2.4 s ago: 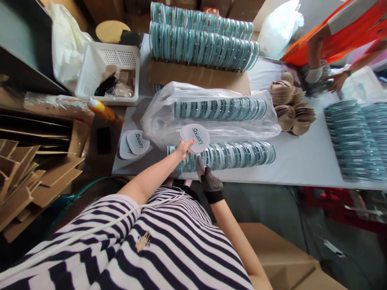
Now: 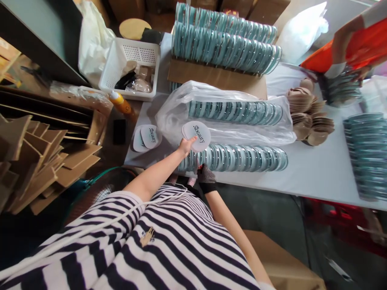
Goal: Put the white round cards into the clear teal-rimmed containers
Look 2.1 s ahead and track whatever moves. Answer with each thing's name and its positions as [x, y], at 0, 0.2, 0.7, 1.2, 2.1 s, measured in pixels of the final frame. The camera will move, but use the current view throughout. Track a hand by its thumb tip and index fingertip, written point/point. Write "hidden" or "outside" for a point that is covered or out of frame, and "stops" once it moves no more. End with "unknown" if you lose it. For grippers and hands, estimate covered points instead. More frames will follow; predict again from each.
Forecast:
stack of white round cards: [197, 135] [196, 136] [199, 137] [199, 137] [187, 132]
white round card: hidden hidden [205, 137] [198, 145] [186, 158]
left hand: [198, 137]/[196, 133] [198, 137]/[196, 133] [201, 140]/[200, 138] [202, 142]/[200, 139] [190, 134]/[188, 132]
right hand: [199, 168]/[200, 169] [198, 166]/[198, 167] [210, 150]/[215, 143] unknown

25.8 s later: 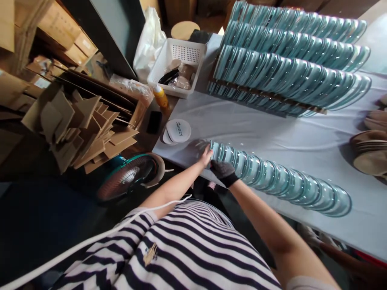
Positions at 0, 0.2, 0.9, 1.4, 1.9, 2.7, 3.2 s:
left hand: [212, 150]/[211, 143] [211, 149]/[211, 143] [221, 156]/[222, 148] [226, 158]/[227, 148] [234, 166]/[238, 154] [245, 172]/[251, 158] [247, 173]/[250, 158]
right hand: [211, 168]/[211, 167] [208, 174]/[206, 173] [227, 150]/[224, 148] [225, 173]/[223, 174] [239, 154]/[237, 153] [255, 159]/[253, 157] [250, 179]/[247, 177]

